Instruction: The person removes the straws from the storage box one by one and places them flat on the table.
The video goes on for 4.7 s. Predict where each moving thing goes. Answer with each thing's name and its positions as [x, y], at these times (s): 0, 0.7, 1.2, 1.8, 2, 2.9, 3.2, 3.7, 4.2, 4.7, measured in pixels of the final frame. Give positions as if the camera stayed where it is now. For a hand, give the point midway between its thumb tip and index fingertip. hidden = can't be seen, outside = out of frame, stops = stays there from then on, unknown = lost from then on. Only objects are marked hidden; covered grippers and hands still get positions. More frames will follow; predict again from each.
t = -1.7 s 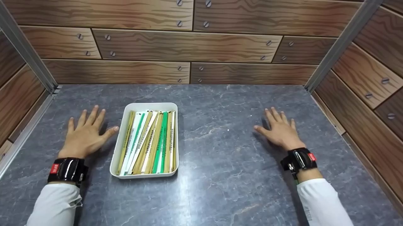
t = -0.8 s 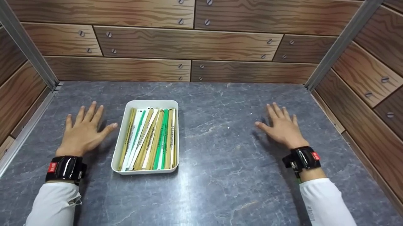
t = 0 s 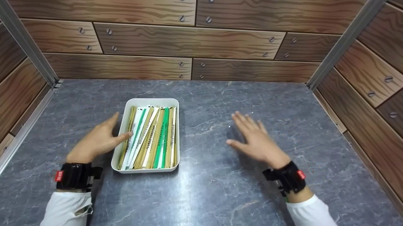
brown paper-wrapped straw: hidden hidden hidden hidden hidden [174, 138] [175, 137] [183, 119] [201, 122] [192, 136]
right hand: [235, 130] [225, 139] [224, 137] [191, 125] [183, 126] [179, 135] [179, 133] [187, 112] [205, 121] [196, 133]

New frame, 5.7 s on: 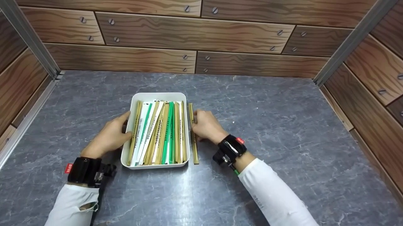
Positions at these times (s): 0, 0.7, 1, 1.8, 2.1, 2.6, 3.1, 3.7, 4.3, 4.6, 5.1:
green paper-wrapped straw: [167, 133] [167, 133] [166, 138] [174, 125] [179, 112] [207, 124] [203, 135] [199, 135] stops
right hand: [200, 123] [179, 124] [174, 127] [176, 122] [180, 106] [211, 116] [206, 126] [207, 126] [205, 125] [202, 119] [175, 126]

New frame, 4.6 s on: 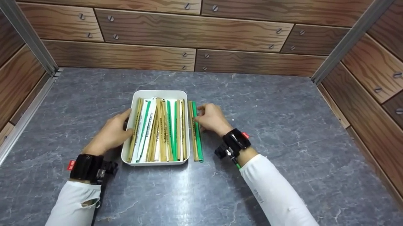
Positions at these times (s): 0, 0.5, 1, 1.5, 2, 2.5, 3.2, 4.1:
brown paper-wrapped straw: hidden hidden [164, 131] [168, 129] [165, 107] [202, 99] [207, 129] [201, 131]
right hand: [202, 117] [175, 123] [174, 129] [176, 127] [172, 107] [206, 100] [212, 127] [208, 126]

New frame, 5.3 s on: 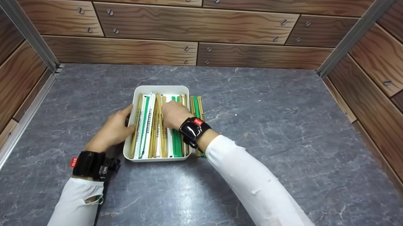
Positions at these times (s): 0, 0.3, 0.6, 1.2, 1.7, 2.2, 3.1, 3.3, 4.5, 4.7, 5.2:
white paper-wrapped straw: [169, 131] [172, 130] [178, 127] [178, 103] [209, 99] [214, 124] [209, 126] stops
right hand: [178, 123] [178, 123] [180, 121] [184, 105] [214, 102] [219, 122] [217, 123] [216, 123] [178, 118] [176, 118] [175, 120]

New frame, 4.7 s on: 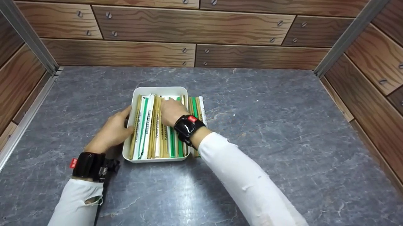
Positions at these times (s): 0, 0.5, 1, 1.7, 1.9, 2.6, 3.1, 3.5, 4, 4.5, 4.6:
green paper-wrapped straw: [172, 133] [174, 133] [171, 119] [209, 97] [219, 111] [214, 127] [214, 127] [212, 127] [208, 127] stops
right hand: [175, 118] [174, 120] [175, 111] [214, 92] [224, 104] [218, 120] [219, 120] [219, 123] [215, 123] [215, 118] [212, 113]

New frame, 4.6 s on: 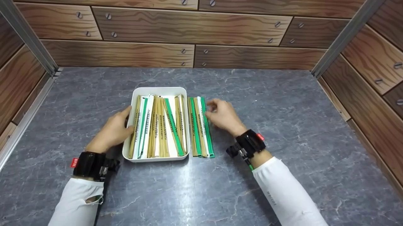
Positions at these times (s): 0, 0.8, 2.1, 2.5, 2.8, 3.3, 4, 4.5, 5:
green paper-wrapped straw: [174, 127] [173, 126] [166, 113] [180, 95] [210, 98] [219, 122] [214, 127] [211, 127] [211, 127]
right hand: [211, 112] [179, 122] [175, 117] [186, 99] [214, 101] [224, 121] [221, 124] [219, 124] [217, 120]

